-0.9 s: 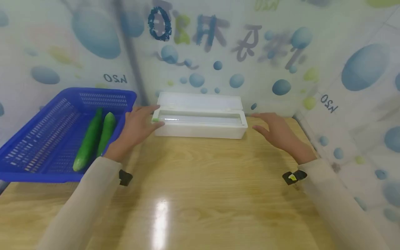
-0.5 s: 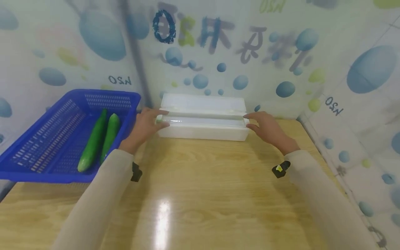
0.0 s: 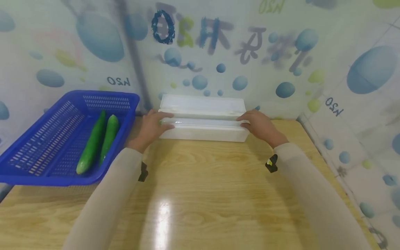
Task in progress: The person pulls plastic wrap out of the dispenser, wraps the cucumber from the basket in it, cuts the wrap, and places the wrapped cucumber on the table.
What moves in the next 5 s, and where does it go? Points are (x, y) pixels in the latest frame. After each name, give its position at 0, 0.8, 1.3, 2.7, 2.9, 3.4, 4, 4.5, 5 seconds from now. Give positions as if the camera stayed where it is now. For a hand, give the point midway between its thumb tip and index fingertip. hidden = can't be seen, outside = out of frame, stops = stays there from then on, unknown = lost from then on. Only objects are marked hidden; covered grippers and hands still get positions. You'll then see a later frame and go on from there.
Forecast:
clear plastic wrap sheet: (204, 123) (206, 122) (205, 120) (202, 117) (202, 116) (202, 112) (203, 108) (204, 103) (205, 97)
left hand: (169, 120) (174, 119) (171, 119) (162, 108) (162, 106) (159, 100) (158, 89) (156, 79) (154, 66)
right hand: (236, 123) (238, 116) (238, 115) (235, 111) (237, 108) (241, 101) (244, 93) (248, 83) (253, 71)

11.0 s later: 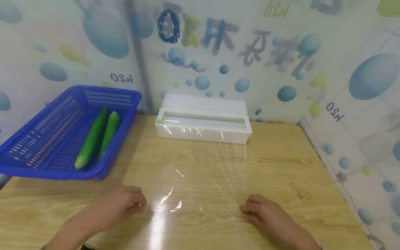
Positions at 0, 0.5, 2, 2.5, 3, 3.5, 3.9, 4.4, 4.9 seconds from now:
long green cucumber: (93, 139) (93, 139) (93, 139) (97, 137) (96, 136) (91, 126) (100, 104) (134, 99) (168, 118)
left hand: (139, 207) (95, 120) (95, 115) (94, 128) (92, 129) (89, 116) (100, 97) (131, 96) (164, 119)

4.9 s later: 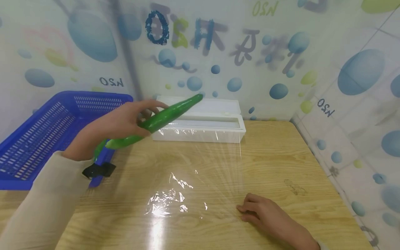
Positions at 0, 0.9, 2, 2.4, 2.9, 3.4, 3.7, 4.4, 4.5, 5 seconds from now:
long green cucumber: (157, 122) (194, 160) (200, 182) stops
left hand: (155, 122) (192, 160) (197, 183) (197, 182) (184, 180) (149, 205) (145, 213) (144, 212) (143, 211) (146, 198)
right hand: (236, 212) (235, 213) (236, 214) (236, 215) (236, 217) (235, 217) (237, 216) (240, 223) (239, 223) (235, 221)

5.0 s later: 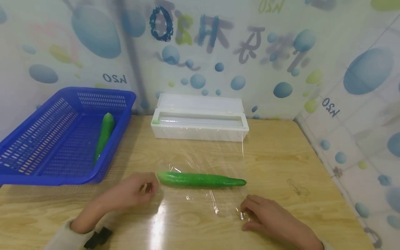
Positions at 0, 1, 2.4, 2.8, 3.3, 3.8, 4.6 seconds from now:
clear plastic wrap sheet: (200, 170) (200, 166) (200, 165) (200, 165) (201, 167) (201, 165) (201, 162)
left hand: (149, 195) (158, 167) (160, 171) (159, 174) (157, 174) (157, 165) (162, 173)
right hand: (238, 220) (242, 187) (237, 178) (238, 179) (236, 186) (236, 182) (233, 172)

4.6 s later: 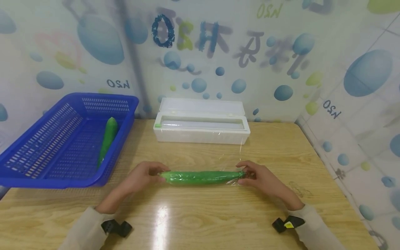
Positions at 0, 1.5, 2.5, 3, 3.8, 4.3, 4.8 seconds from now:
long green cucumber: (203, 178) (203, 164) (203, 155) (202, 150) stops
clear plastic wrap sheet: (202, 165) (202, 155) (202, 149) (202, 146) stops
left hand: (164, 175) (162, 165) (161, 158) (162, 154) stops
right hand: (234, 175) (234, 167) (235, 159) (235, 157) (233, 152) stops

